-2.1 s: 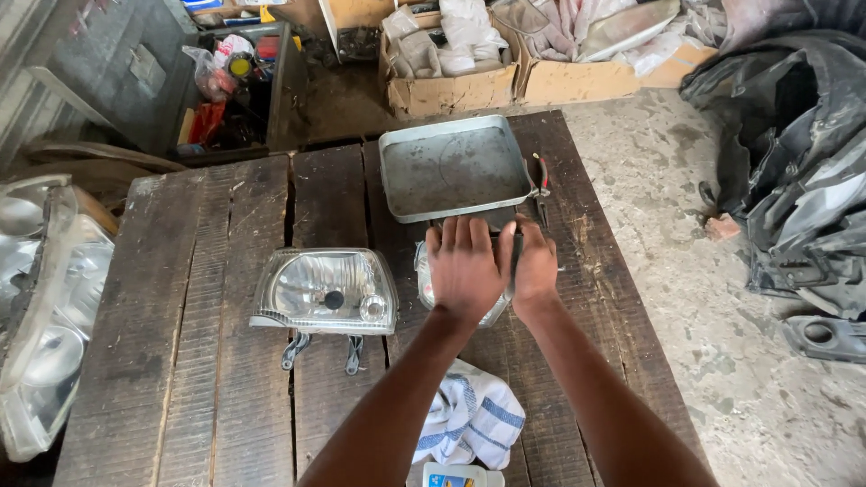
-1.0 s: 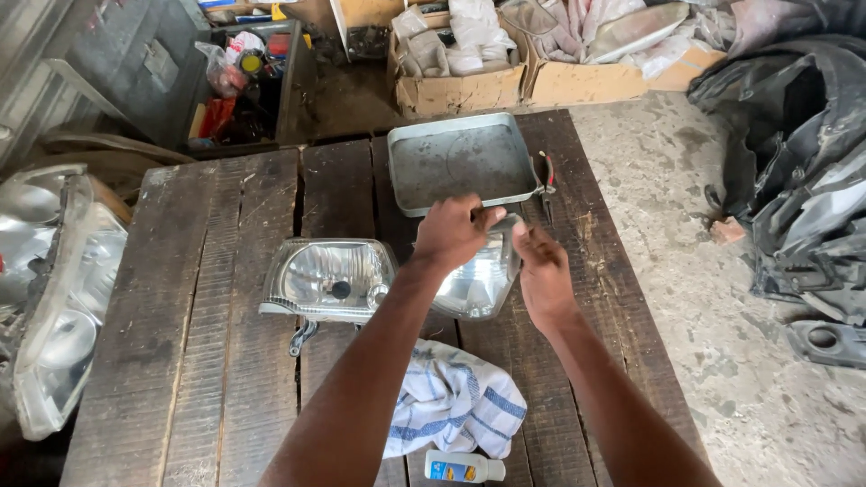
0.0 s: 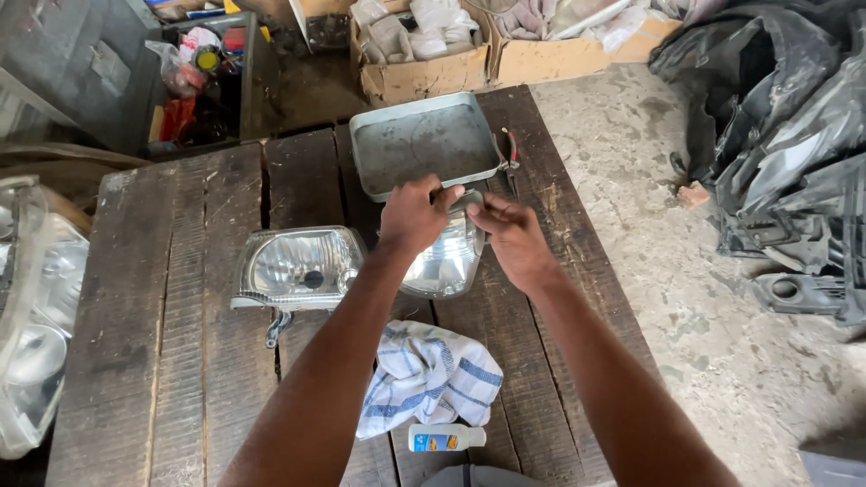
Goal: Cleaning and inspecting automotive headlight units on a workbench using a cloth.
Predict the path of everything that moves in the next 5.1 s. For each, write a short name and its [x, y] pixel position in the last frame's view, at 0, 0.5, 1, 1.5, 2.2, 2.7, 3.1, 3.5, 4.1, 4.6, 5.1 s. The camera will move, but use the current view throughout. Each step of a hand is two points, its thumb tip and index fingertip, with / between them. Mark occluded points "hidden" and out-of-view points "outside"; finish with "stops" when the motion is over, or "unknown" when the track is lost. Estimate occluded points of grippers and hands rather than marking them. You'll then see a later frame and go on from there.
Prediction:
clear headlight unit: [440, 254] [438, 256] [461, 255] [461, 246] [474, 234] [460, 253] stops
left hand: [457, 184]/[442, 203] [454, 185]/[439, 203] [485, 191]/[464, 207] [423, 193]/[421, 209] [404, 191]/[402, 199] [418, 219]/[399, 222] [424, 229]/[401, 220] [442, 249]/[398, 222] [464, 266]/[416, 214] [478, 265]/[441, 218] [481, 260]/[462, 224]
right hand: [466, 208]/[465, 204] [466, 211]/[463, 202] [499, 180]/[495, 216] [498, 180]/[511, 218] [564, 219]/[553, 250] [538, 235]/[517, 260] [482, 219]/[519, 205] [474, 221]/[517, 202] [469, 228]/[511, 200] stops

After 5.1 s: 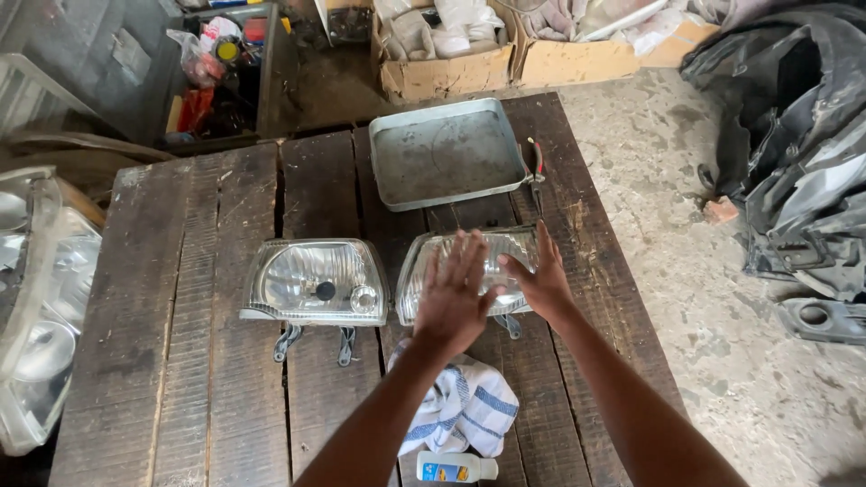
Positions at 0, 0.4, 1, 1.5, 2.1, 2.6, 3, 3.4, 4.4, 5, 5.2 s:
clear headlight unit: [480, 273] [478, 271] [477, 281] [481, 276] [471, 274] [452, 285] [441, 280] [444, 256] stops
white cloth with blue stripes: [460, 403] [460, 403] [460, 403] [460, 403] [460, 403] [460, 403] [439, 402] [468, 368] [473, 331] [509, 292] [516, 297]
left hand: [505, 287]/[485, 246] [440, 252]/[410, 228] [442, 262]/[417, 242] [443, 261]/[420, 238] [439, 262]/[416, 241] [440, 261]/[418, 233] [442, 274]/[429, 241] [426, 253]/[420, 239] [499, 261]/[496, 237] [457, 243]/[440, 253] [487, 283]/[493, 288]
right hand: [497, 256]/[542, 221] [509, 257]/[549, 226] [516, 257]/[550, 231] [600, 252]/[577, 261] [527, 255]/[520, 234] [465, 334]/[461, 337] [474, 363]/[474, 368] [521, 322]/[496, 310] [485, 282]/[478, 288] [550, 228]/[537, 209] [543, 245]/[528, 228]

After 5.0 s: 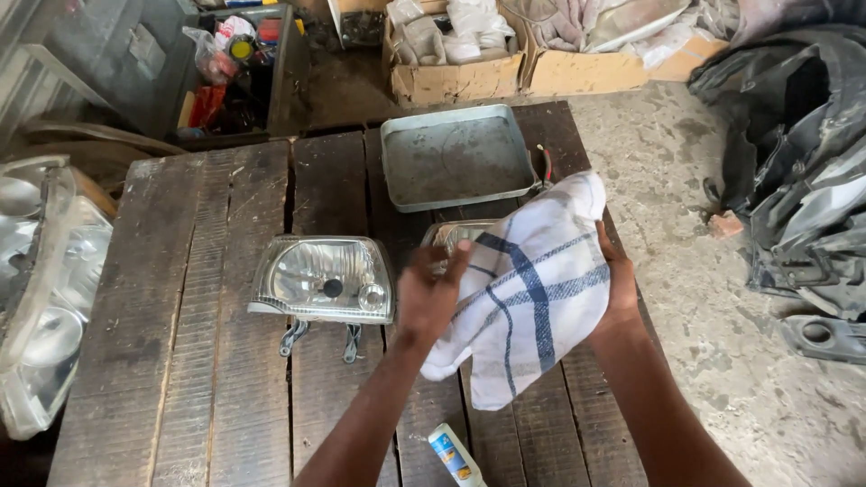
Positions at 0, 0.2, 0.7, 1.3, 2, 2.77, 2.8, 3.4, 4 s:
clear headlight unit: [467, 238] [467, 238] [467, 238] [467, 238] [467, 238] [465, 232] [464, 231] [490, 237] [491, 229]
white cloth with blue stripes: [525, 291] [531, 296] [497, 288] [519, 323] [510, 310] [533, 267] [535, 265] [545, 253] [555, 261]
left hand: [471, 243]/[453, 253] [499, 284]/[504, 289] [466, 245]/[479, 242] [501, 240]/[498, 258] [466, 239]/[472, 282] [431, 217]/[433, 231] [432, 217]/[435, 231] [443, 240]/[453, 241] [435, 239]/[453, 256]
right hand: [563, 231]/[550, 213] [556, 248]/[541, 231] [545, 230]/[560, 211] [514, 262]/[504, 254] [512, 279]/[514, 246] [487, 272]/[483, 245] [488, 270]/[485, 244] [496, 241]/[498, 220] [511, 253]/[516, 224]

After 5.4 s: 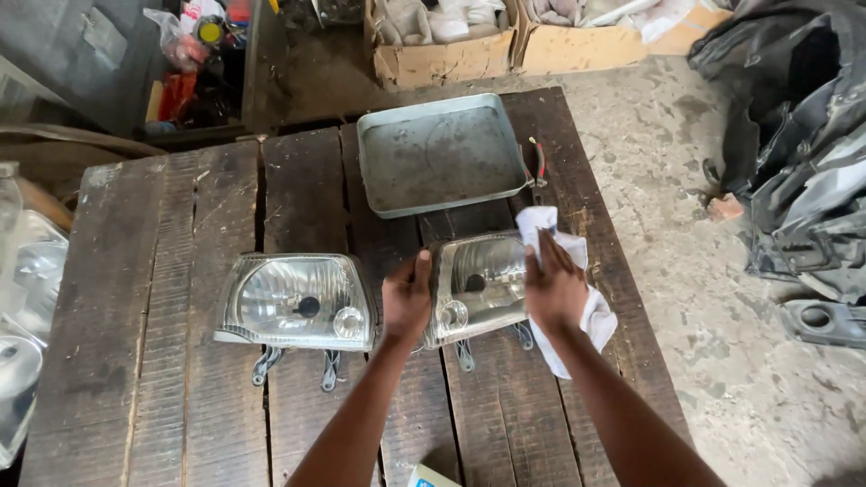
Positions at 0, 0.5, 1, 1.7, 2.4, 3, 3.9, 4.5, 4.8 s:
white cloth with blue stripes: [568, 287] [520, 315] [518, 309] [556, 273] [484, 309] [489, 299] [542, 350] [500, 314] [517, 288]
left hand: [420, 256]/[438, 271] [419, 252]/[416, 289] [415, 247]/[430, 282] [433, 248]/[446, 262] [430, 242]/[425, 272] [426, 245]/[430, 280] [414, 243]/[421, 284] [412, 247]/[425, 279] [426, 249]/[433, 283]
right hand: [528, 245]/[534, 231] [488, 312]/[494, 276] [483, 314]/[489, 274] [489, 245]/[492, 232] [444, 337]/[432, 305] [448, 325]/[443, 288] [555, 287]/[549, 289] [471, 320]/[469, 276] [464, 262]/[468, 238]

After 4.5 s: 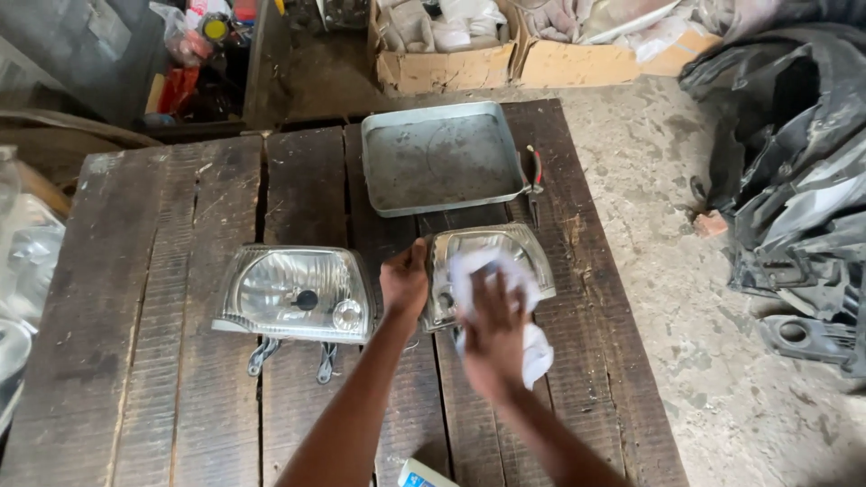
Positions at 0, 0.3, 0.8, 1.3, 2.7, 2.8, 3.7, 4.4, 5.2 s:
clear headlight unit: [484, 273] [481, 280] [481, 278] [483, 279] [482, 284] [482, 283] [461, 287] stops
clear headlight unit: [295, 292] [295, 292] [295, 292] [295, 292] [295, 292] [295, 292] [302, 287] [297, 309] [325, 310]
white cloth with blue stripes: [501, 308] [517, 284] [549, 280] [542, 282] [439, 396] [467, 397] [525, 353] [380, 398] [326, 335]
left hand: [415, 242]/[427, 273] [430, 244]/[435, 277] [432, 240]/[444, 271] [431, 240]/[435, 279] [415, 247]/[400, 278] [417, 246]/[405, 275] [308, 216]/[312, 230] [246, 245]/[251, 274] [273, 260]/[282, 284]
right hand: [472, 313]/[472, 271] [467, 257]/[471, 235] [503, 246]/[507, 228] [499, 259]/[505, 235] [426, 371]/[416, 345] [477, 345]/[476, 368] [539, 283]/[529, 280] [361, 314]/[360, 313] [282, 351]/[268, 311]

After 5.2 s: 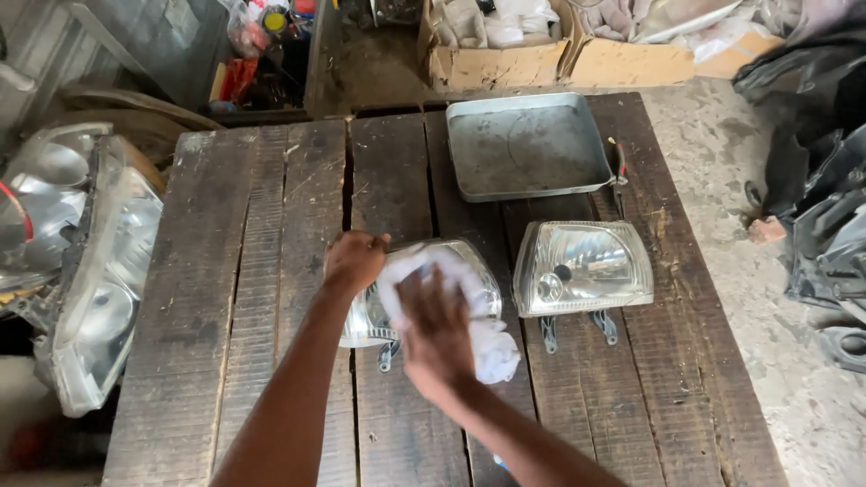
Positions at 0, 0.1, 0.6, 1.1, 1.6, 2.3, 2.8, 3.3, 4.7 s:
clear headlight unit: [417, 291] [416, 293] [402, 298] [405, 294] [398, 293] [399, 295] [408, 292] [409, 293] [418, 299]
white cloth with blue stripes: [449, 308] [439, 320] [467, 287] [476, 311] [459, 291] [456, 296] [452, 329] [426, 298] [443, 389]
left hand: [383, 237]/[388, 262] [384, 238]/[370, 269] [377, 206]/[379, 257] [370, 207]/[381, 259] [356, 204]/[371, 252] [354, 206]/[361, 236] [352, 209]/[363, 225] [351, 214]/[364, 244] [378, 233]/[347, 275]
right hand: [405, 322]/[397, 282] [384, 343]/[366, 304] [390, 277]/[386, 248] [438, 306]/[466, 275] [412, 281]/[428, 249] [422, 268]/[436, 239] [429, 347]/[434, 301] [385, 302]/[381, 258] [426, 388]/[442, 339]

